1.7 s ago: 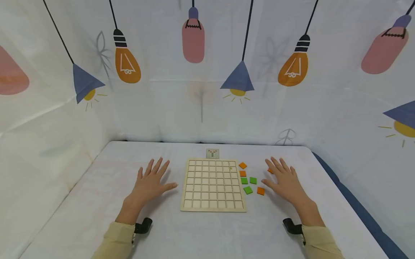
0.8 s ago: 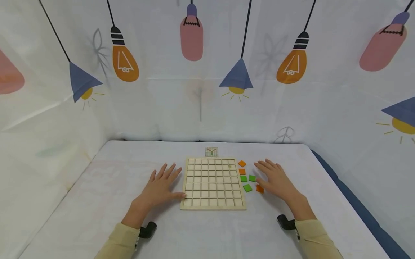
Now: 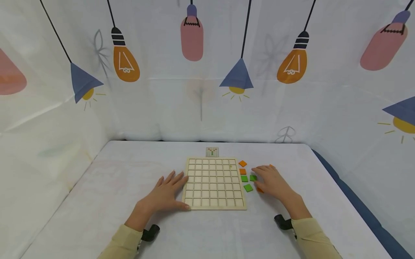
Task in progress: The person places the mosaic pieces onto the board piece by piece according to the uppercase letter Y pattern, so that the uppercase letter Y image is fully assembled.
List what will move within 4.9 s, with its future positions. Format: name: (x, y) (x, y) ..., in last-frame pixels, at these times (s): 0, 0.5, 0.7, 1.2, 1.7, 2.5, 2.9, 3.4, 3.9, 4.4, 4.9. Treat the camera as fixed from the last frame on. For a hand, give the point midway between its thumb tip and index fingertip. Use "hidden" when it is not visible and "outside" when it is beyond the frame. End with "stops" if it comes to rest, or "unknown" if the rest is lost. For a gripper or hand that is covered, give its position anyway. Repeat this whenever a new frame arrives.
green square mosaic tile: (254, 178) (254, 178) (254, 178) (254, 179) (252, 179) (241, 180) (237, 183) (230, 186) (225, 187) (218, 189) (215, 193)
right hand: (255, 178) (255, 181) (254, 182) (256, 183) (254, 182) (242, 184) (238, 186) (231, 189) (226, 191) (219, 194) (215, 196)

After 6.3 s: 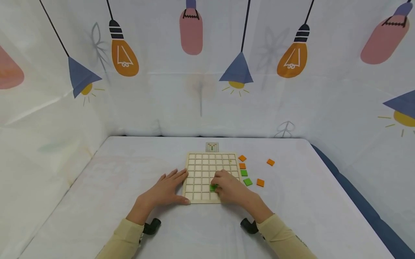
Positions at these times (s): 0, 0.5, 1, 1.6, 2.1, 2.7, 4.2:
right hand: (214, 191) (214, 190) (218, 189) (227, 187) (235, 186) (246, 185) (248, 187)

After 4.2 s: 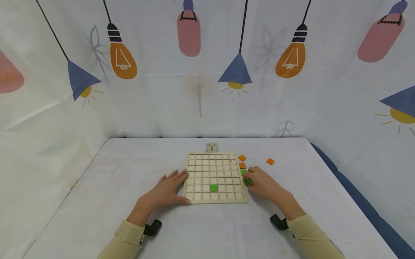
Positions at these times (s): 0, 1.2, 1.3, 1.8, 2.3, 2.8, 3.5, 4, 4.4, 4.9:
green square mosaic tile: (248, 182) (242, 179) (240, 178) (235, 178) (228, 177) (220, 178) (216, 180) stops
right hand: (248, 187) (242, 183) (241, 182) (234, 181) (227, 181) (220, 182) (215, 183) stops

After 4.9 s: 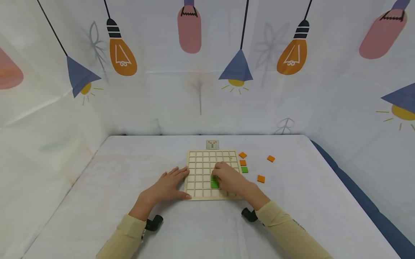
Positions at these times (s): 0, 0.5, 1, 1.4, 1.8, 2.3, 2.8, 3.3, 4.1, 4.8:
right hand: (215, 181) (218, 181) (225, 179) (230, 176) (238, 174) (244, 174) (246, 175) (246, 177) (247, 174) (241, 174)

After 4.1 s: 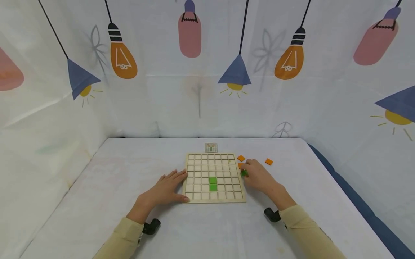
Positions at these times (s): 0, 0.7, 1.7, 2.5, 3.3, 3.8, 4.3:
green square mosaic tile: (244, 173) (238, 172) (227, 173) (224, 173) (222, 173) (216, 174) (214, 173)
right hand: (245, 176) (239, 176) (227, 177) (224, 177) (221, 175) (216, 177) (213, 175)

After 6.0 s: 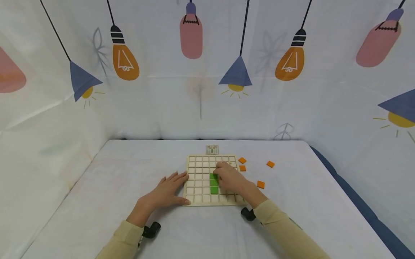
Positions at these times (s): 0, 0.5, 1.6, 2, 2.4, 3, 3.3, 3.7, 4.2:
right hand: (217, 178) (222, 179) (232, 174) (236, 172) (240, 172) (243, 171) stops

